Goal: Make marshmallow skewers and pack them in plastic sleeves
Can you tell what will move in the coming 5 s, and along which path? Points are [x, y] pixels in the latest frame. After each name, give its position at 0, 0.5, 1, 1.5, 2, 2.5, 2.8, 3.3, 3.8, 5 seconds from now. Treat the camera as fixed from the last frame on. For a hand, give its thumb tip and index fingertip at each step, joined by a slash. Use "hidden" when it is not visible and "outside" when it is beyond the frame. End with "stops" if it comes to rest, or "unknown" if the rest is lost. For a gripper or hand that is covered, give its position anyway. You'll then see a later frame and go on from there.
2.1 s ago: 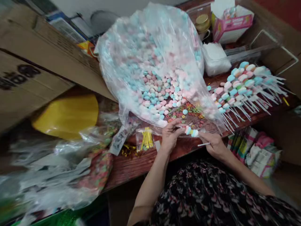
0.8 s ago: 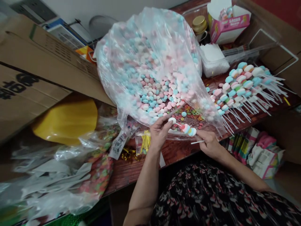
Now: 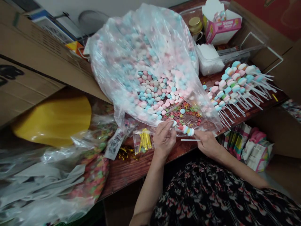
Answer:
marshmallow skewer with red and yellow rings: [187, 131] [185, 129] [183, 129] [195, 129] [219, 108] [212, 108] stops
white skewer stick: [190, 140] [190, 141] [179, 144] [200, 148] [219, 136] [240, 123] [221, 121] [186, 122] [190, 126] [188, 132]
blue and white marshmallow: [174, 124] [173, 123] [175, 121] [186, 121] [213, 103] [204, 97] stops
blue and pink marshmallow: hidden hidden hidden hidden hidden [167, 107] [167, 103] [170, 110] [179, 119] [180, 125]
left hand: [174, 130]/[174, 123] [174, 127]/[172, 122] [176, 117]/[178, 117] [184, 111]/[190, 119] [182, 113]/[181, 114] [170, 108]/[166, 106] [170, 103]/[169, 102] [173, 112]/[169, 106] [180, 122]/[176, 118] [180, 129]/[183, 127]
right hand: [197, 137]/[191, 136] [193, 137]/[186, 137] [191, 139]/[186, 138] [202, 139]/[195, 138] [230, 111]/[225, 108] [231, 128]/[230, 115] [222, 128]/[215, 124] [197, 130]/[188, 123] [201, 134]/[190, 127] [195, 140]/[187, 133]

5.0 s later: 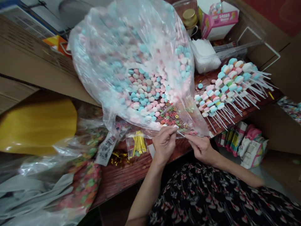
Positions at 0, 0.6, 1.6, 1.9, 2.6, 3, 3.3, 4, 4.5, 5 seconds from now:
white skewer stick: [183, 135] [206, 114] [201, 115] [199, 116] [197, 119] [187, 129] [189, 136] [185, 133] [187, 126] [186, 127]
blue and pink marshmallow: [175, 127] [205, 111] [202, 116] [200, 117] [198, 119] [189, 130] [191, 137] [186, 134] [189, 127] [188, 129]
yellow candy ring: hidden hidden hidden hidden hidden [175, 124] [171, 126] [172, 127] [184, 124] [183, 126]
left hand: [175, 132]/[178, 130] [178, 124]/[181, 120] [193, 114]/[194, 110] [184, 119]/[184, 116] [189, 133]/[192, 129] [177, 128]/[172, 122] [172, 129]/[167, 124] [172, 130]/[171, 125] [180, 126]/[180, 121] [162, 104]/[163, 106]
right hand: [191, 143]/[182, 136] [205, 118]/[203, 108] [205, 123]/[204, 111] [203, 124]/[203, 112] [203, 127]/[200, 115] [198, 138]/[193, 126] [201, 146]/[194, 136] [191, 138]/[188, 124] [194, 133]/[193, 119] [194, 134]/[190, 123]

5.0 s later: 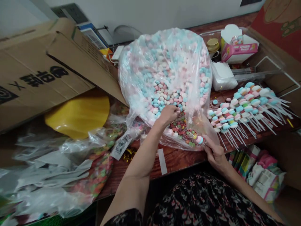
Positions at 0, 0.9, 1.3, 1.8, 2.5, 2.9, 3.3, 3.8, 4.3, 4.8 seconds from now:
white skewer stick: [198, 138] [196, 140] [192, 143] [194, 146] [189, 145] [187, 147] [187, 147] [186, 146] [199, 138] [211, 131]
blue and pink marshmallow: [200, 140] [197, 141] [194, 144] [195, 147] [190, 146] [187, 148] [188, 148] [185, 146] [199, 140] [213, 134]
yellow candy ring: [195, 136] [192, 139] [189, 141] [191, 144] [186, 143] hidden hidden hidden hidden hidden
pink marshmallow: hidden hidden [181, 133] [185, 139] [183, 139] [181, 142] [183, 143] [185, 141] [198, 133] [209, 127]
right hand: [205, 146]/[203, 134] [203, 148]/[201, 136] [201, 151]/[196, 139] [200, 156]/[196, 142] [195, 155]/[195, 139] [194, 154]/[195, 138] [193, 153]/[193, 138] [191, 152]/[186, 153] unknown

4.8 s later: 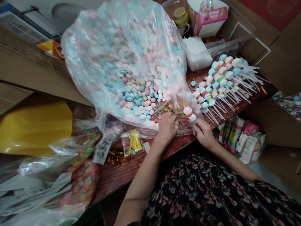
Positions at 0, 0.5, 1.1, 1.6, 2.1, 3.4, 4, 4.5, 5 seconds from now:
white skewer stick: [190, 115] [184, 124] [178, 130] [173, 133] [167, 133] [178, 121] [177, 126] [170, 126] [169, 134]
blue and pink marshmallow: [192, 117] [188, 125] [183, 129] [180, 132] [177, 133] [185, 124] [181, 129] [176, 128] [177, 132]
pink marshmallow: [188, 111] [180, 121] [176, 126] [172, 130] [170, 130] [180, 120] [176, 127] [169, 126] [169, 131]
green and orange candy rings: hidden [173, 118] [169, 123] [165, 129] [162, 129] [177, 118] [172, 125] [164, 125] [164, 129]
blue and white marshmallow: hidden hidden hidden hidden hidden hidden [138, 99] [152, 118] [158, 125]
left hand: [177, 121]/[177, 121] [174, 120]/[174, 119] [169, 127]/[167, 124] [165, 130]/[162, 127] [160, 128]/[163, 125] [151, 108]/[149, 103] [138, 100]/[138, 98] [152, 121]/[148, 115] [157, 129]/[153, 123]
right hand: [194, 125]/[191, 128] [192, 131]/[188, 130] [187, 135]/[187, 140] [185, 137]/[179, 135] [180, 139]/[178, 142] [185, 129]/[184, 134] [185, 133]/[181, 135] [180, 133]/[177, 136] [180, 137]/[175, 137]

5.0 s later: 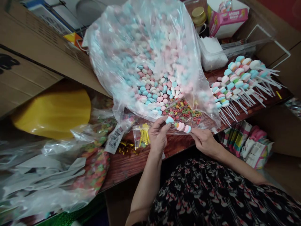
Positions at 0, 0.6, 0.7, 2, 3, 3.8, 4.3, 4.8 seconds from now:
white skewer stick: [185, 128] [186, 129] [187, 129] [214, 116] [210, 106] [210, 106] [210, 106] hidden
blue and pink marshmallow: [188, 129] [187, 130] [187, 131] [205, 119] [209, 110] [209, 110] [209, 110] hidden
pink marshmallow: [181, 127] [181, 127] [181, 127] [197, 115] [206, 103] [206, 103] [206, 103] hidden
green and orange candy rings: [176, 125] [178, 126] [178, 126] [196, 112] hidden hidden hidden hidden
blue and white marshmallow: [170, 121] [175, 123] [175, 122] [191, 110] [202, 94] [202, 94] [202, 94] hidden
large clear bag of marshmallows: [147, 63] [147, 63] [147, 63] [147, 63] [147, 63] [138, 69] [143, 63] [149, 67]
left hand: [171, 124]/[167, 117] [175, 127]/[176, 122] [175, 128]/[178, 123] [188, 117]/[185, 101] [173, 121]/[175, 121] [123, 117]/[109, 112] [182, 63]/[179, 71] [183, 97]/[181, 96]
right hand: [192, 134]/[186, 133] [191, 135]/[187, 136] [190, 136]/[186, 137] [211, 125]/[204, 125] [181, 116]/[171, 107] [187, 97]/[180, 85] [177, 113]/[173, 109] [164, 87]/[156, 82]

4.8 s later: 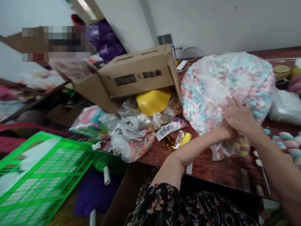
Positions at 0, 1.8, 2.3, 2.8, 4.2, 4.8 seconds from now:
large clear bag of marshmallows: [227, 97] [213, 105] stops
printed plastic sleeve packet: [170, 129] [170, 129] [170, 129] [170, 129] [170, 129] [176, 125]

